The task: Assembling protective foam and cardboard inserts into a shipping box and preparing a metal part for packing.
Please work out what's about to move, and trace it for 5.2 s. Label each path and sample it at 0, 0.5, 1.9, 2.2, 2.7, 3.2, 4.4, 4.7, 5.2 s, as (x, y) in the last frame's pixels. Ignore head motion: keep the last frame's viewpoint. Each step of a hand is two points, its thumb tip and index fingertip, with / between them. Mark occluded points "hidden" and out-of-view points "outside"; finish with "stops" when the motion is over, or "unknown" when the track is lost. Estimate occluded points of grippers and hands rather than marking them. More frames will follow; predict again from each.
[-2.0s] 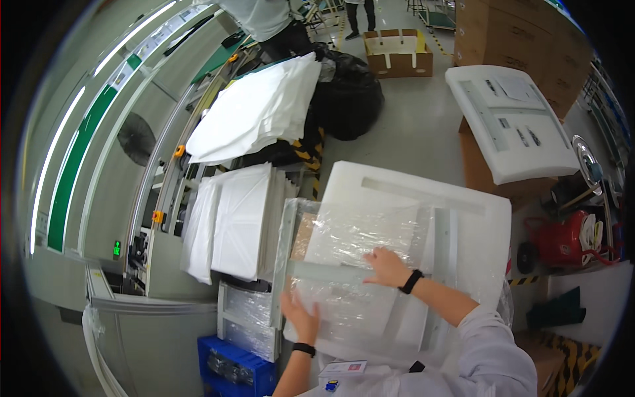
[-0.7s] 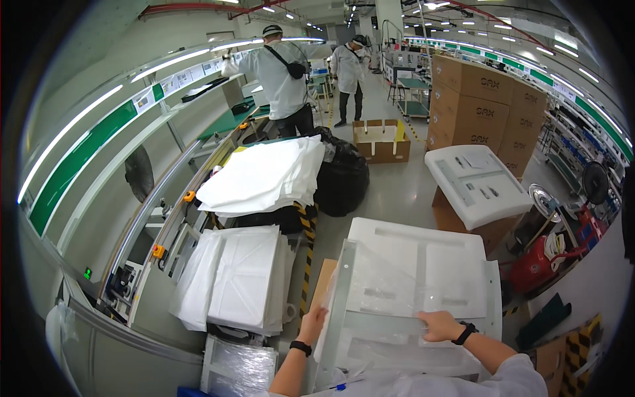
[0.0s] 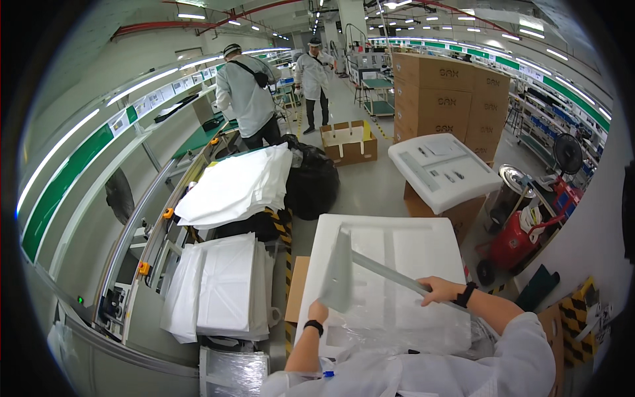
grey H-shaped metal bracket: (402, 279) (442, 294) (506, 375) (484, 332) (408, 283) (392, 275) (396, 281) stops
clear plastic bag: (387, 320) (376, 287) (293, 382) (295, 378) (297, 372) (312, 376) (331, 377) (347, 377) (353, 374)
left hand: (323, 300)/(322, 301) (350, 262)/(349, 249) (285, 386)/(279, 384) outside/(232, 390) (291, 381)/(285, 381) (295, 377)/(298, 367) (334, 350)/(340, 357) (321, 345)/(339, 345) (315, 349)/(327, 348)
right hand: (422, 306)/(418, 296) (460, 329)/(462, 319) (493, 388)/(494, 389) (476, 338)/(480, 337) (402, 283)/(423, 265) (385, 277)/(404, 260) (457, 345)/(473, 334) (343, 352)/(341, 331) (340, 352)/(333, 338)

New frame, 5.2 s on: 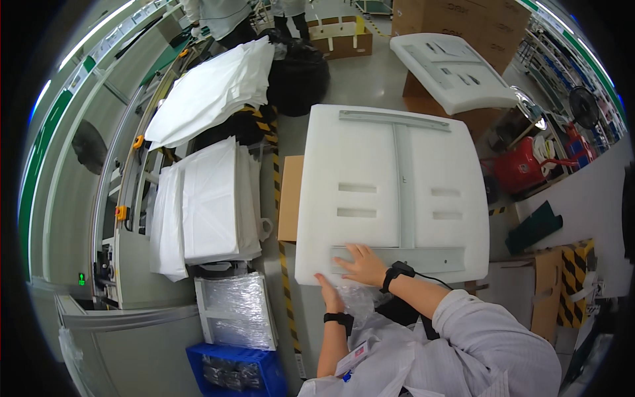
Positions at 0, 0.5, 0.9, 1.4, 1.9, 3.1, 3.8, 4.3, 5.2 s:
clear plastic bag: (359, 301) (363, 306) (362, 309) (364, 312) (372, 306) (269, 265) (259, 201) (245, 117) (256, 3)
left hand: (315, 274)/(327, 269) (345, 273)/(342, 269) (348, 281)/(347, 279) (355, 282)/(358, 282) (363, 294)/(365, 297) (263, 300)/(272, 281) (232, 201)/(235, 197) (236, 100)/(248, 95) (218, 126)/(221, 131)
right hand: (344, 277)/(335, 260) (348, 260)/(342, 240) (344, 251)/(334, 234) (395, 265)/(400, 240) (391, 284)/(398, 255) (271, 277)/(273, 277) (285, 217)/(283, 224) (258, 125)/(267, 124) (254, 12)/outside

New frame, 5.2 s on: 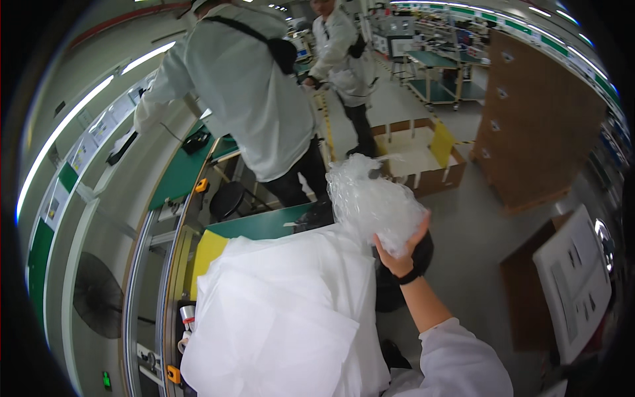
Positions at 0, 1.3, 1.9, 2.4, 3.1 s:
right hand: (371, 237)/(426, 211) outside outside unknown

